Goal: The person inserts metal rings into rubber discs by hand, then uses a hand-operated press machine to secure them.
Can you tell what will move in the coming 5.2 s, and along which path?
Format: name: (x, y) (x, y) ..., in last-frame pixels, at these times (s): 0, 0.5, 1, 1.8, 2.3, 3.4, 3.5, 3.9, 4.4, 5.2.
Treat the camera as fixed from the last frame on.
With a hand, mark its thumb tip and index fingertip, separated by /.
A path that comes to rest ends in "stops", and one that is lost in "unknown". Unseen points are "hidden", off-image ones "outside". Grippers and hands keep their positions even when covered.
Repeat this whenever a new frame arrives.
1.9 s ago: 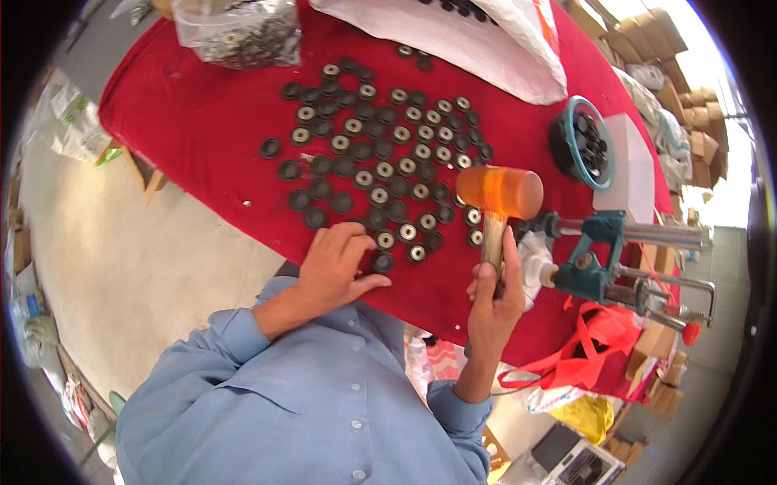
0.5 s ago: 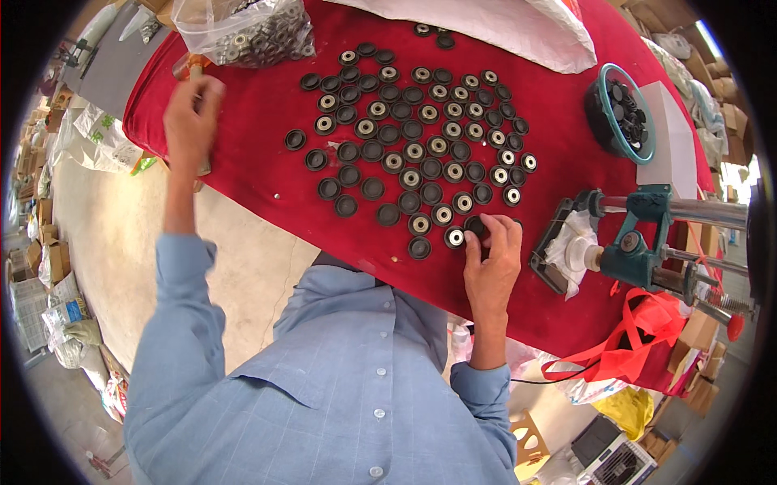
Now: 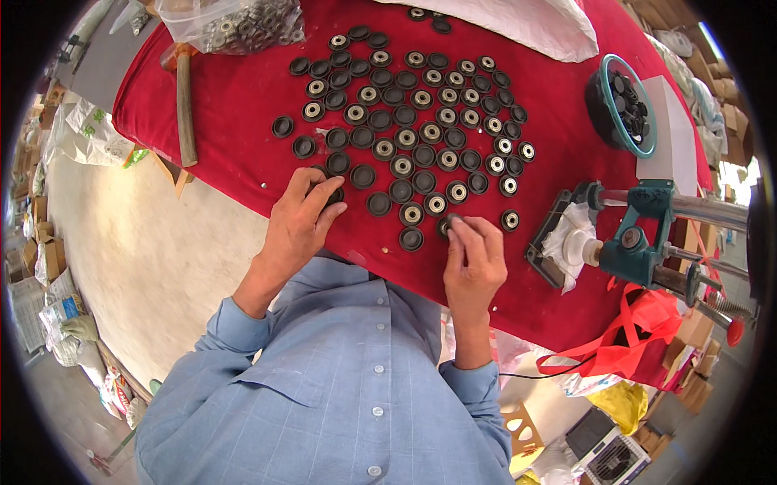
black rubber disc: (333, 194) (346, 216) (403, 216) (406, 211) (408, 214) stops
black rubber disc: (477, 183) (477, 183) (477, 183) (475, 188) (526, 229) (511, 224) stops
black rubber disc: (379, 204) (379, 204) hidden hidden hidden (364, 208) (363, 212) (385, 197) (457, 210) (454, 190)
left hand: (339, 208)/(339, 182) (358, 216)/(355, 200) (403, 229)/(420, 214) (397, 227)/(416, 206) (387, 232)/(413, 218) (362, 223)/(366, 196) (364, 224)/(366, 199) (389, 211)/(386, 179) (420, 220)/(429, 191) (390, 205)/(395, 179)
right hand: (453, 232)/(456, 219) (440, 255)/(442, 233) (441, 264)/(444, 235) (470, 194)/(481, 176) (522, 229)/(530, 215) (486, 238)/(497, 209) (466, 225)/(474, 198) (445, 231)/(453, 210) (461, 216)/(467, 200) (458, 218)/(454, 191)

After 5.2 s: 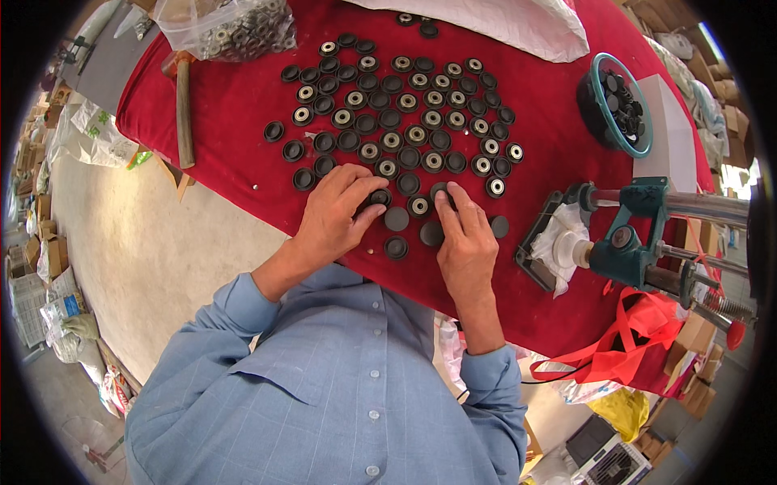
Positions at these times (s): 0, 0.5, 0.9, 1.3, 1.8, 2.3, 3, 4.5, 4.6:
black rubber disc: (379, 198) (403, 187) (423, 198) (422, 207) (426, 211) (428, 210) (424, 215) stops
black rubber disc: (396, 247) (396, 247) (397, 247) (476, 231) (499, 183) (499, 183) (493, 194) stops
left hand: (378, 208)/(382, 182) (399, 201)/(402, 183) (411, 219)/(424, 202) (408, 239)/(421, 212) (407, 239)/(424, 217) (408, 237)/(425, 216) (412, 201)/(416, 184) (381, 182)/(384, 163) (371, 178)/(374, 160)
right hand: (446, 220)/(441, 194) (405, 254)/(410, 229) (390, 256)/(398, 238) (469, 231)/(482, 214) (497, 193)/(502, 182) (490, 218)/(499, 186) (500, 164)/(519, 174) (522, 199)/(518, 159) (523, 196)/(516, 154)

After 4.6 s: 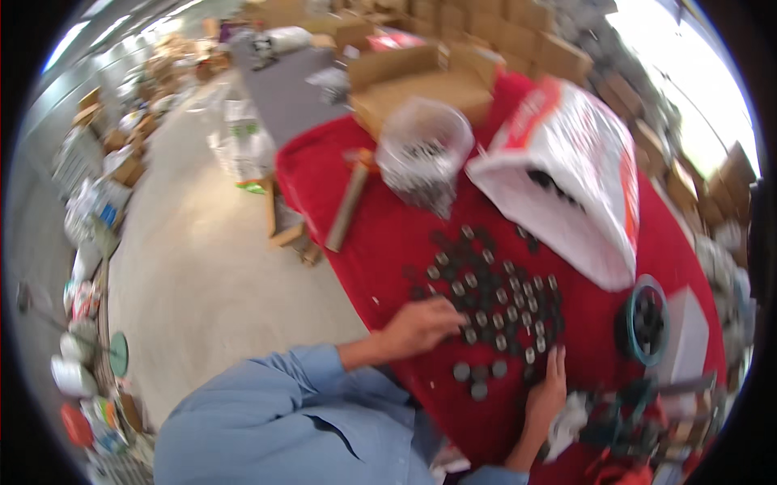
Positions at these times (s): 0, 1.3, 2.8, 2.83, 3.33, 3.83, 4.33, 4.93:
black rubber disc: hidden (514, 346) (529, 353) stops
black rubber disc: hidden hidden (443, 330) (443, 330) (443, 330) (495, 338) stops
black rubber disc: hidden hidden hidden hidden (405, 311) (440, 311) (453, 307) (456, 311)
left hand: (456, 332)/(464, 321) (442, 349)/(466, 337) (424, 325)/(434, 307) (419, 321)/(427, 303) (405, 322)/(413, 303) (448, 319)/(457, 306) (451, 312)/(462, 299) (451, 314)/(462, 305)
right hand: (548, 381)/(554, 348) (511, 350)/(522, 337) (521, 375)/(529, 356) (522, 374)/(529, 356) (445, 342)/(456, 325) (489, 342)/(499, 333) (499, 344)/(502, 337) (493, 361)/(499, 342)

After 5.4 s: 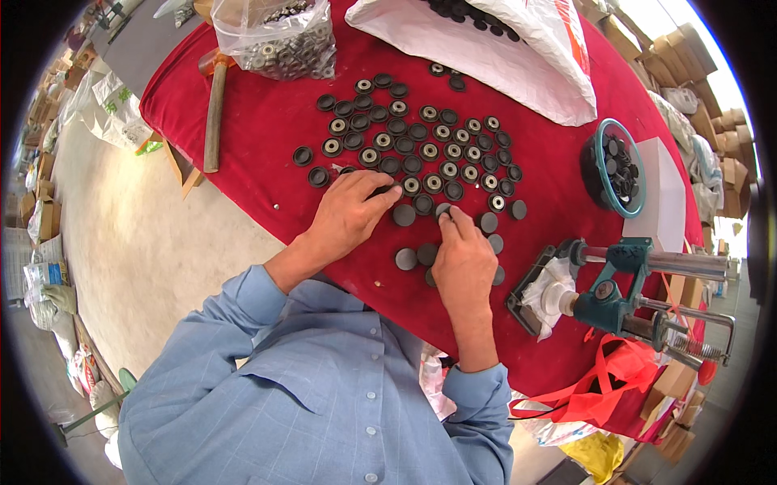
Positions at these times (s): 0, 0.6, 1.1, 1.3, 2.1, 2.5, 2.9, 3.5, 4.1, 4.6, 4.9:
black rubber disc: (454, 190) (456, 191) (487, 193) (520, 207) (518, 214) (516, 215) (517, 215) (500, 201) stops
black rubber disc: (384, 192) (386, 190) (391, 186) hidden hidden hidden (391, 191) (397, 202) stops
left hand: (381, 204)/(398, 191) (379, 207)/(397, 190) (382, 203)/(395, 187) (378, 196)/(387, 179) (393, 219)/(408, 203) (380, 195)/(390, 180) (378, 211)/(391, 195) (371, 227)/(391, 208) (374, 224)/(394, 208) (354, 195)/(357, 168) (364, 197)/(366, 171)
right hand: (445, 237)/(446, 216) (453, 198)/(467, 185) (484, 198)/(495, 184) (518, 208)/(527, 198) (518, 218)/(524, 206) (514, 221)/(521, 208) (516, 221)/(522, 209) (503, 208)/(506, 198) (499, 223)/(498, 205) (513, 191)/(522, 186) (508, 189)/(518, 180)

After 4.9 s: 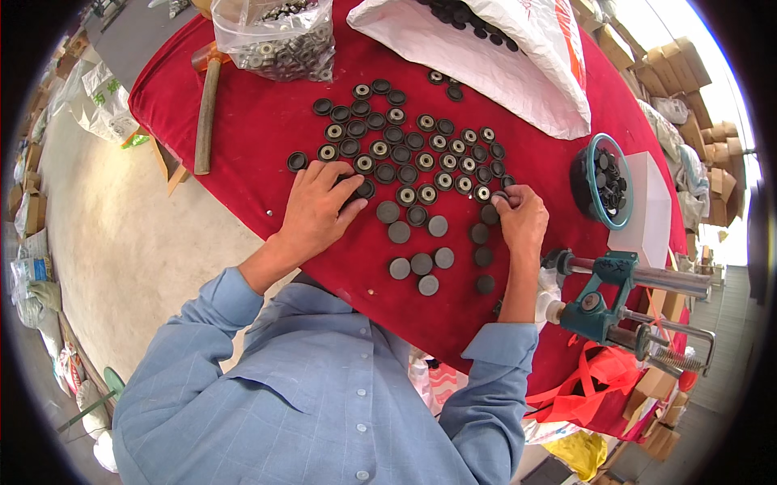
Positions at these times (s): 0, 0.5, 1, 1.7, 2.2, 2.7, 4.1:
black rubber disc: (499, 198) (485, 192) (480, 193) (481, 197) hidden hidden (478, 201)
black rubber disc: (348, 189) (358, 192) (355, 180) (407, 194) (410, 195) (408, 198) (407, 200)
black rubber disc: hidden hidden (483, 176) (483, 176) (487, 177) (487, 177) (463, 187)
left hand: (357, 204)/(360, 179) (363, 202)/(362, 186) (359, 186)/(365, 169) (402, 206)/(411, 193) (406, 220)/(414, 193) (403, 235)/(412, 200) (322, 201)/(322, 172)
right hand: (498, 199)/(509, 190) (490, 196)/(494, 187) (485, 200)/(486, 189) (479, 221)/(484, 196) (482, 180)/(492, 168) (479, 182)/(487, 167) (420, 214)/(421, 196)

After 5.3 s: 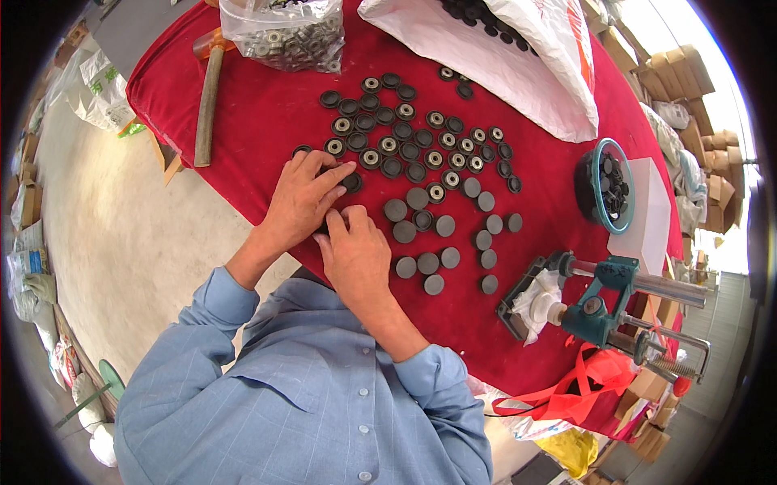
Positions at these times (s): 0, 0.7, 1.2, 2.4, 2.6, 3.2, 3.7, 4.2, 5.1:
black rubber disc: (334, 223) (453, 179) (452, 181) (447, 189) stops
black rubber disc: (351, 182) (355, 183) (397, 197) (404, 206) (422, 209) (435, 196) stops
left hand: (340, 190)/(350, 167) (354, 194)/(357, 172) (389, 205)/(397, 189) (403, 212)/(407, 204) (416, 215)/(423, 207) (417, 210)/(428, 200) (409, 215)/(432, 197) (403, 224)/(429, 202) (409, 220)/(426, 208)
right hand: (320, 238)/(331, 213) (462, 183)/(464, 171) (454, 191)/(454, 178) (442, 214)/(444, 190) (464, 207)/(462, 185) (452, 221)/(451, 208) (419, 229)/(430, 213) (429, 231)/(442, 208) (496, 174)/(498, 165)

